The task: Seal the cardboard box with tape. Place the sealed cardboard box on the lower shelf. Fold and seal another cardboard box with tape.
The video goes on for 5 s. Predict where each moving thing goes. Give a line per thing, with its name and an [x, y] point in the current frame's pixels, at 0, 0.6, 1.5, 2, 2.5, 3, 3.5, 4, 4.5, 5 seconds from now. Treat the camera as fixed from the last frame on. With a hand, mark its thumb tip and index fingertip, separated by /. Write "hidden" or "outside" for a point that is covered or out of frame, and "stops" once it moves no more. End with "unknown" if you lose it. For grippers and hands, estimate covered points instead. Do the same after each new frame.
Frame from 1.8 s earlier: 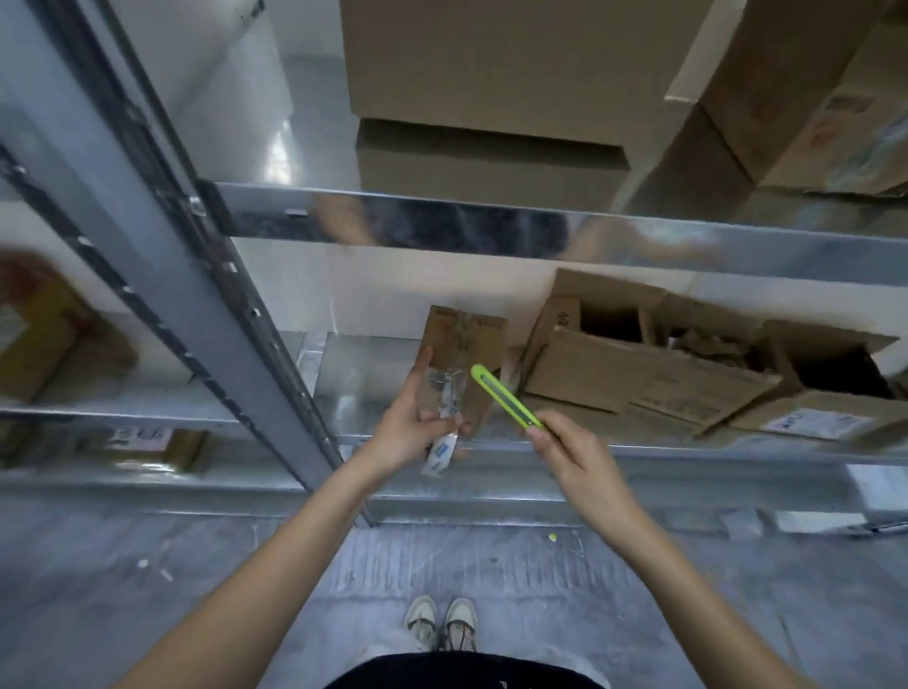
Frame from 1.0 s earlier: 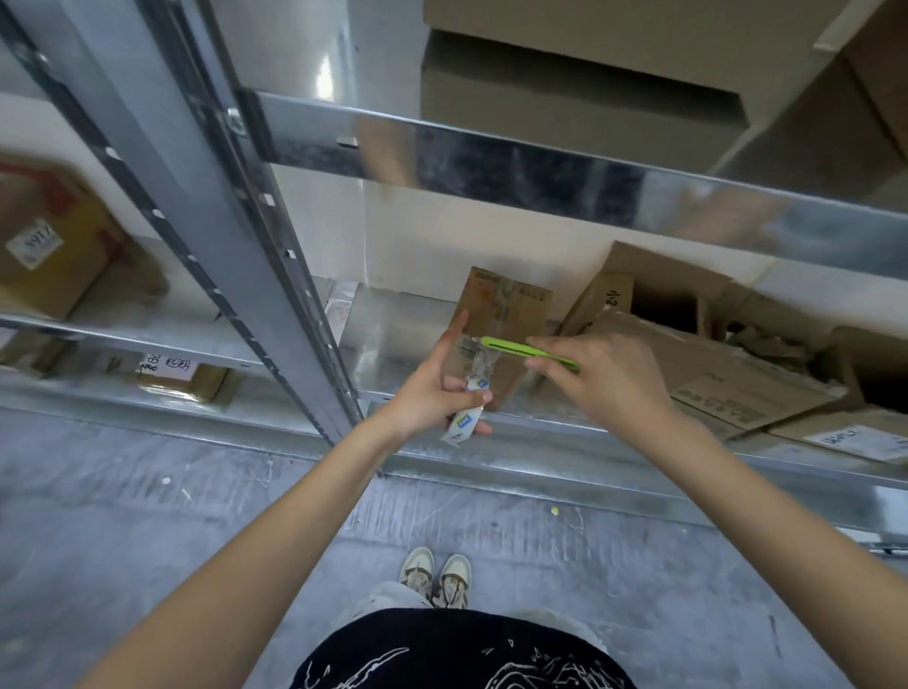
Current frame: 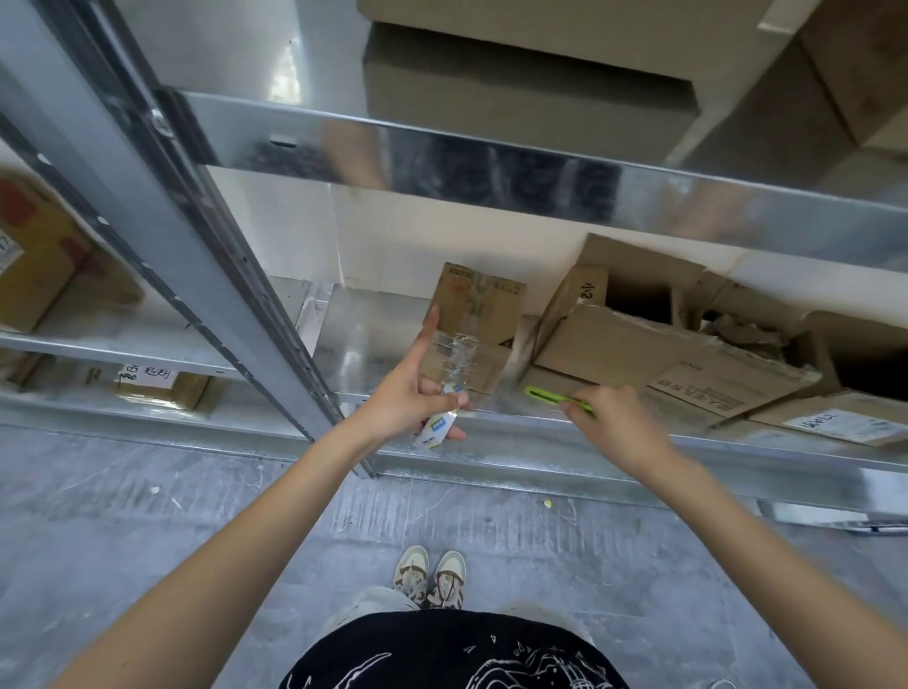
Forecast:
small cardboard box with shipping label: [472, 327] [472, 327] [474, 321] [474, 333] [485, 386] [483, 518] [460, 441] [451, 411] [455, 427] [455, 427]
roll of clear tape: [437, 426] [352, 356] [356, 347] stops
green utility knife: [559, 399] [516, 359] [517, 375] [518, 384] stops
left hand: [471, 398]/[433, 309] [381, 368]/[367, 359] [448, 309]/[455, 293] [452, 363]/[439, 302] [441, 356]/[424, 361] [415, 528]/[438, 525] [426, 434]/[438, 429] [423, 405]/[423, 392] [440, 454]/[438, 435] [515, 392]/[525, 395]
right hand: [561, 399]/[570, 415] [525, 418]/[531, 373] [449, 341]/[525, 294] [483, 321]/[503, 306] [499, 380]/[526, 351] [560, 531]/[543, 499] [498, 441]/[477, 439] [483, 416]/[479, 406] [513, 426]/[517, 417] [646, 407]/[641, 399]

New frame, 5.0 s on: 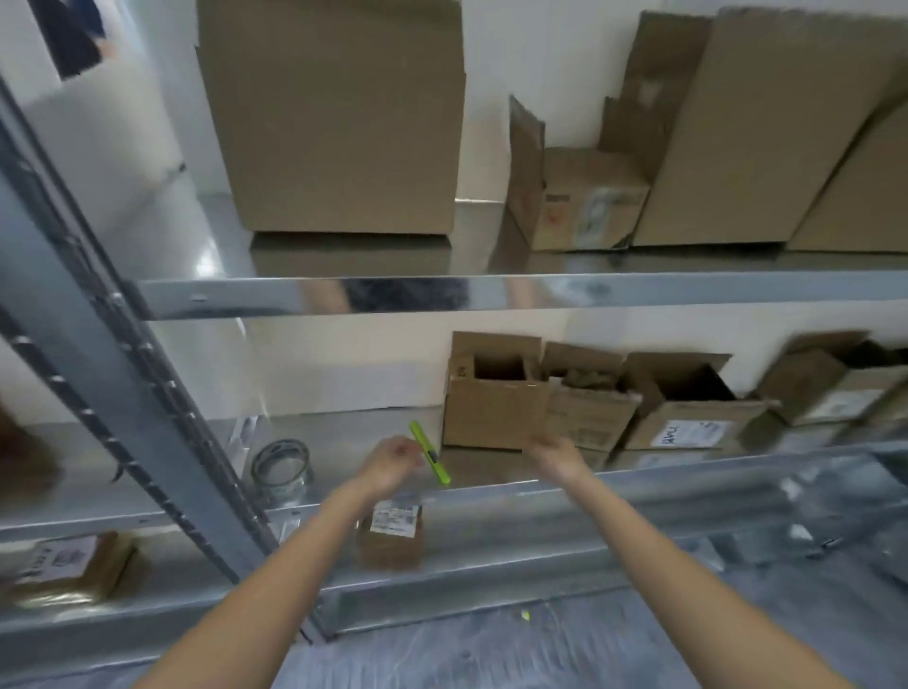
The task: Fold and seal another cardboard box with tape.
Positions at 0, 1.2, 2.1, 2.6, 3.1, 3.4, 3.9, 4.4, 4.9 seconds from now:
roll of clear tape: [281, 467] [281, 467] [281, 467] [281, 467] [281, 467] [281, 467] [281, 467] [283, 462] [391, 359]
plain cardboard box with marked flaps: [492, 398] [457, 399] [378, 409] [417, 399] [410, 422] stops
left hand: [417, 457]/[426, 458] [425, 372]/[424, 379] [335, 391]/[336, 397] [374, 384]/[379, 392] [365, 406]/[357, 413] [373, 412]/[354, 396] [375, 399]/[354, 370] [310, 487]/[298, 472] [390, 356]/[390, 365]
right hand: [525, 446]/[522, 442] [483, 368]/[489, 380] [412, 384]/[428, 401] [448, 374]/[461, 383] [440, 402]/[452, 413] [443, 401]/[473, 363] [441, 403]/[407, 381] [443, 419]/[409, 392] [433, 412]/[415, 402]

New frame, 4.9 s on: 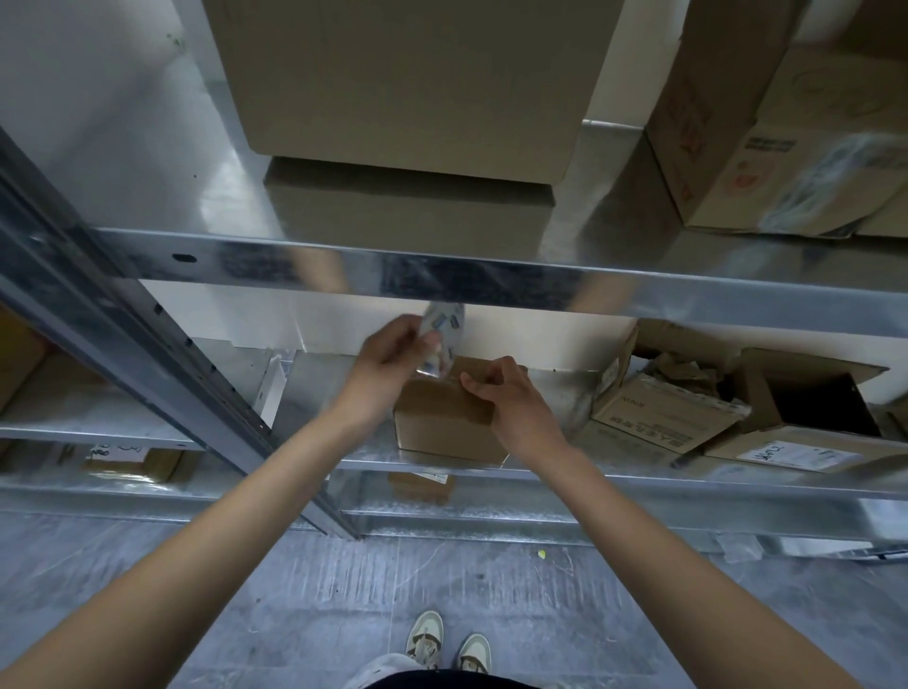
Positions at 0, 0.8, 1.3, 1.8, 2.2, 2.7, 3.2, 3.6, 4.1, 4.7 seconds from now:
roll of clear tape: [440, 338] [454, 373] [480, 385] [469, 375] [472, 378] [468, 372] [478, 373] [479, 381] stops
left hand: [440, 335]/[438, 349] [456, 370]/[456, 379] [468, 412]/[475, 376] [467, 399]/[453, 363] [469, 397]/[463, 364] [456, 391]/[459, 359] [460, 396]/[465, 369] [461, 399]/[462, 379] [463, 408]/[458, 381] [461, 406]/[459, 371]
right hand: [483, 395]/[463, 377] [444, 347]/[450, 318] [489, 342]/[477, 372] [484, 342]/[473, 359] [490, 340]/[486, 332] [482, 334]/[490, 342] [505, 344]/[500, 348] [520, 369]/[519, 345] [513, 365]/[518, 347] [513, 365]/[519, 347]

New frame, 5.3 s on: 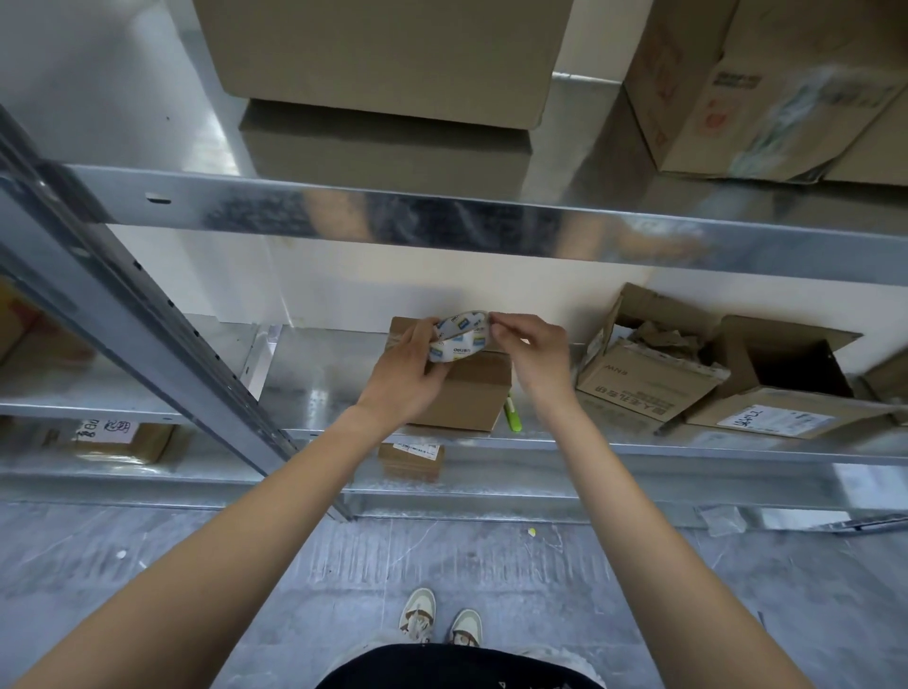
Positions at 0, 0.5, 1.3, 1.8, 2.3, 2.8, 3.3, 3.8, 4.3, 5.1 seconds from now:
roll of clear tape: [458, 337] [448, 334] [424, 319] [442, 335] [447, 333] [456, 332] [456, 335] [456, 338] [459, 336] [428, 328]
left hand: [449, 352]/[442, 324] [444, 345]/[435, 332] [416, 320]/[424, 319] [409, 338]/[418, 328] [413, 323]/[421, 319] [430, 319]/[431, 328] [429, 325]/[430, 324] [428, 329]/[424, 321] [437, 327]/[433, 336] [392, 316]/[394, 309]
right hand: [498, 330]/[488, 317] [483, 306]/[477, 312] [496, 321]/[490, 326] [494, 355]/[507, 344] [514, 357]/[517, 352] [520, 363]/[515, 354] [515, 368]/[515, 362] [510, 364]/[504, 385] [466, 384]/[504, 344] [456, 391]/[510, 351]

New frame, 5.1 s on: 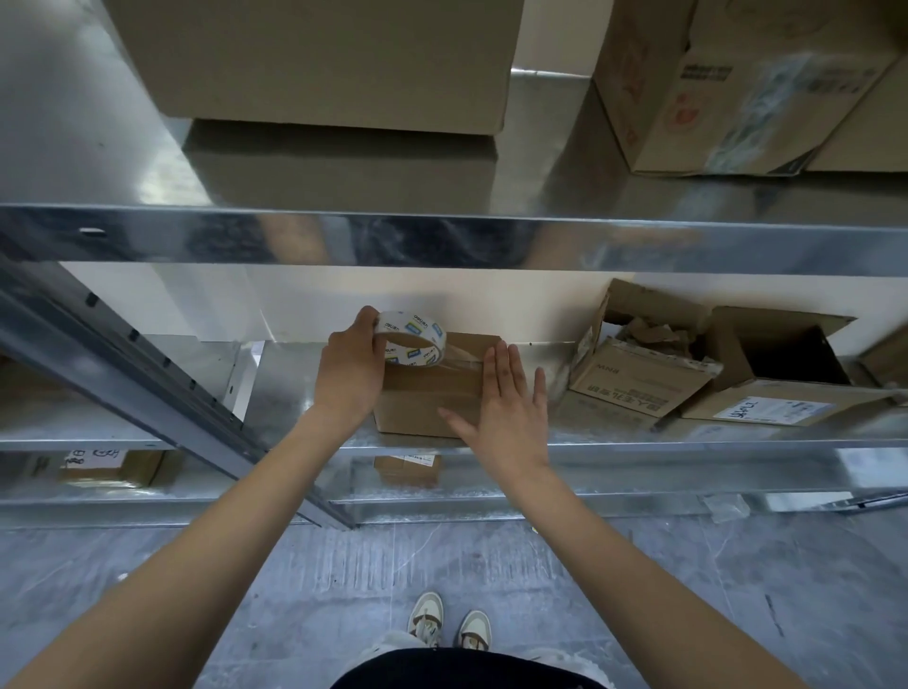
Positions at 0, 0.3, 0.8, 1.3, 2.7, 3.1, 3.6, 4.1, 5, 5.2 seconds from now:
roll of clear tape: [410, 340] [414, 342] [408, 346] [352, 348] [354, 367] [351, 369] [343, 354] [359, 313] [414, 328] [394, 333]
plain cardboard box with marked flaps: [433, 388] [433, 388] [433, 388] [433, 388] [433, 388] [433, 388] [444, 388] [388, 365] [420, 376] [419, 375]
left hand: [371, 330]/[373, 321] [378, 336]/[381, 321] [373, 337]/[380, 326] [307, 362]/[325, 338] [322, 363]/[342, 330] [317, 364]/[336, 333] [349, 372]/[354, 379] [344, 313]/[343, 323] [388, 331]/[379, 321] [358, 331]/[359, 326]
right hand: [442, 403]/[496, 357] [412, 399]/[483, 350] [408, 400]/[477, 358] [407, 399]/[477, 348] [348, 408]/[403, 327] [347, 407]/[375, 329] [375, 386]/[377, 311] [368, 389]/[394, 307] [389, 391]/[445, 308] [388, 393]/[451, 310]

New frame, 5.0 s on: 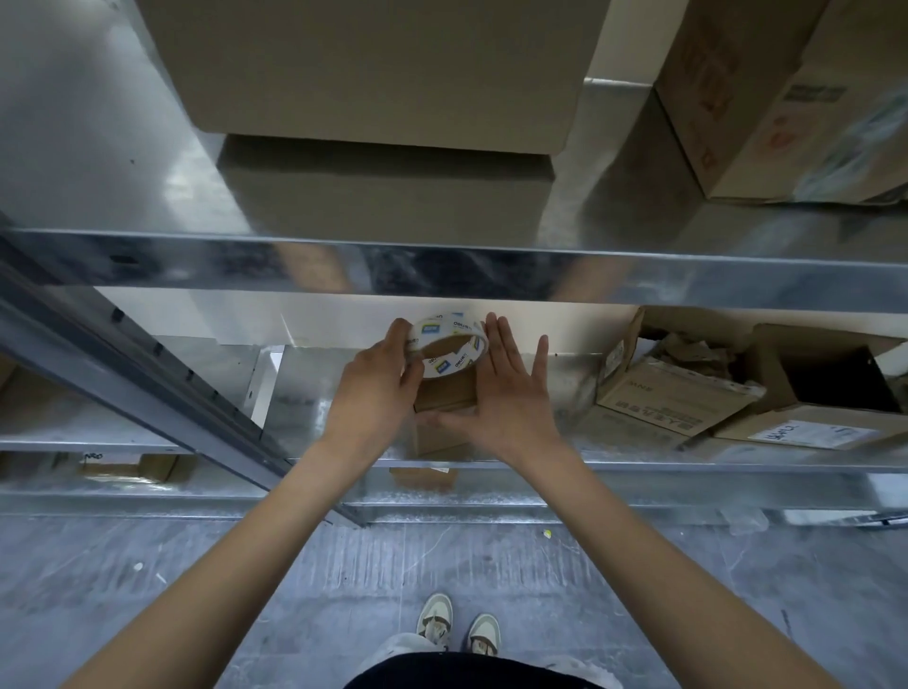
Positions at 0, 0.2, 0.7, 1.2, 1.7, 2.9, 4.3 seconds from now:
roll of clear tape: [445, 345] [424, 350] [375, 369] [371, 389] [366, 395] [414, 359] [327, 405]
plain cardboard box with marked flaps: [447, 391] [445, 390] [445, 388] [442, 388] [449, 378] [435, 394] [421, 398]
left hand: [418, 348]/[409, 337] [388, 348]/[389, 342] [313, 398]/[329, 374] [313, 408]/[330, 387] [387, 389]/[364, 388] [383, 362]/[377, 366] [248, 443]/[283, 402]
right hand: [418, 411]/[475, 322] [417, 413]/[481, 324] [416, 417]/[482, 321] [413, 413]/[488, 317] [398, 406]/[455, 337] [461, 388]/[487, 341] [407, 415]/[469, 341]

